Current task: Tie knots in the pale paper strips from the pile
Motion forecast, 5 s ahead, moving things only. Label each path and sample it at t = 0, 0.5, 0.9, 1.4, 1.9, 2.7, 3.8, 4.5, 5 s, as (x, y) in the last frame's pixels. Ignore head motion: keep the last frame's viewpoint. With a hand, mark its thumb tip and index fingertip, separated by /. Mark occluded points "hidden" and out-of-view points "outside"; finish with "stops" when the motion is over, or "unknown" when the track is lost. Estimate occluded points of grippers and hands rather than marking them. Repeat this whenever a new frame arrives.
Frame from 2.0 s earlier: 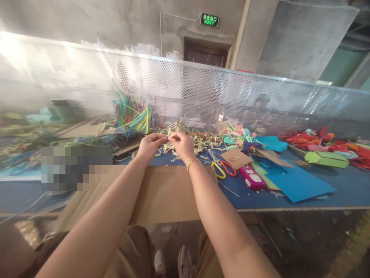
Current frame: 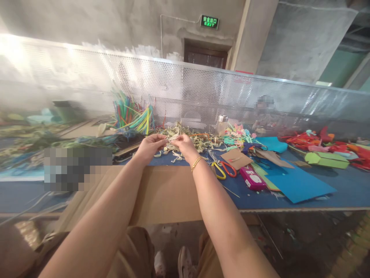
right hand: (171, 141)/(176, 139) (168, 142)/(166, 139) (167, 142)/(165, 142) (168, 141)/(172, 140) (171, 138)/(173, 141) (169, 137)/(169, 141) (168, 136)/(165, 136) (167, 137)/(169, 137) (168, 139)/(172, 139)

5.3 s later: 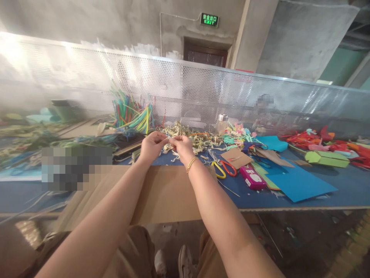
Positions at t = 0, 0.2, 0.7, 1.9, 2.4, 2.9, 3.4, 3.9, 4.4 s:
left hand: (171, 142)/(167, 139) (171, 142)/(167, 139) (170, 143)/(168, 141) (175, 145)/(173, 145) (176, 149)/(173, 148) (171, 141)/(169, 142) (172, 144)/(169, 144) (169, 142)/(166, 141) (168, 141)/(165, 139)

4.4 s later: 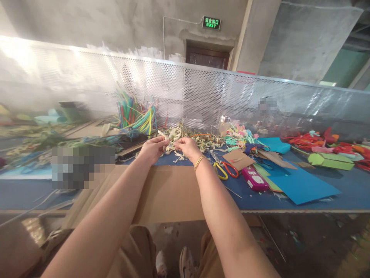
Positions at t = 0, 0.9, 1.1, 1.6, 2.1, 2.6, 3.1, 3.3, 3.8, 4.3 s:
pale paper strip: (168, 141) (166, 133) (164, 135) (163, 139) (172, 142) (172, 140) stops
right hand: (172, 143)/(175, 145) (164, 147)/(166, 152) (161, 149)/(165, 155) (159, 151)/(163, 156) (173, 143)/(172, 143) (172, 142)/(172, 142) (171, 143)/(172, 143) (171, 143)/(172, 143) (172, 141)/(173, 142) (174, 138)/(174, 140)

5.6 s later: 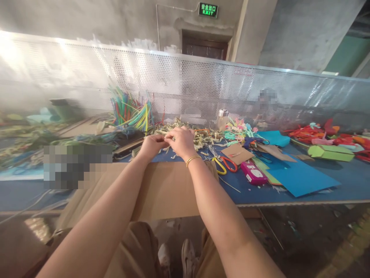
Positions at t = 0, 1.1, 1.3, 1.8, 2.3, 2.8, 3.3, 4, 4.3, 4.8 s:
pale paper strip: (165, 137) (162, 129) (164, 132) (167, 133) (166, 133) (166, 131) (170, 133) stops
left hand: (171, 145)/(169, 144) (165, 136)/(163, 132) (166, 137)/(164, 133) (166, 135)/(168, 133) (169, 138)/(167, 138) (167, 139)/(165, 133) (168, 139)/(168, 137) (169, 137)/(168, 137) (173, 142)/(172, 141) (172, 142)/(171, 142)
right hand: (164, 138)/(166, 139) (162, 141)/(167, 146) (161, 143)/(167, 148) (170, 131)/(171, 134) (172, 132)/(174, 137) (172, 132)/(175, 136) (174, 129)/(174, 133) (172, 134)/(174, 135) stops

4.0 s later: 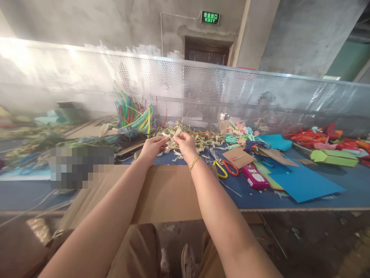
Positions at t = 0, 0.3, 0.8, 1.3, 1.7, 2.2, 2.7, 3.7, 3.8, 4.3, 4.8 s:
left hand: (171, 139)/(170, 140) (175, 145)/(173, 144) (174, 144)/(172, 145) (175, 145)/(174, 145) (175, 149)/(172, 148) (172, 141)/(169, 143) (154, 131)/(154, 137) (173, 142)/(171, 142) (173, 142)/(171, 141) (175, 143)/(174, 147) (174, 143)/(172, 145)
right hand: (173, 136)/(175, 138) (171, 138)/(173, 140) (172, 138)/(174, 141) (170, 137)/(172, 141) (168, 137)/(170, 142) (170, 139)/(173, 142) (173, 139)/(176, 142) (177, 138)/(178, 140) (176, 138)/(178, 140) (173, 140)/(175, 142) (173, 144)/(174, 147)

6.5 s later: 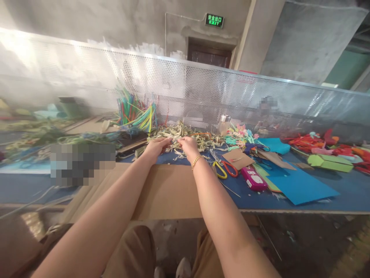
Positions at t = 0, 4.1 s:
left hand: (173, 139)/(172, 143) (178, 146)/(176, 148)

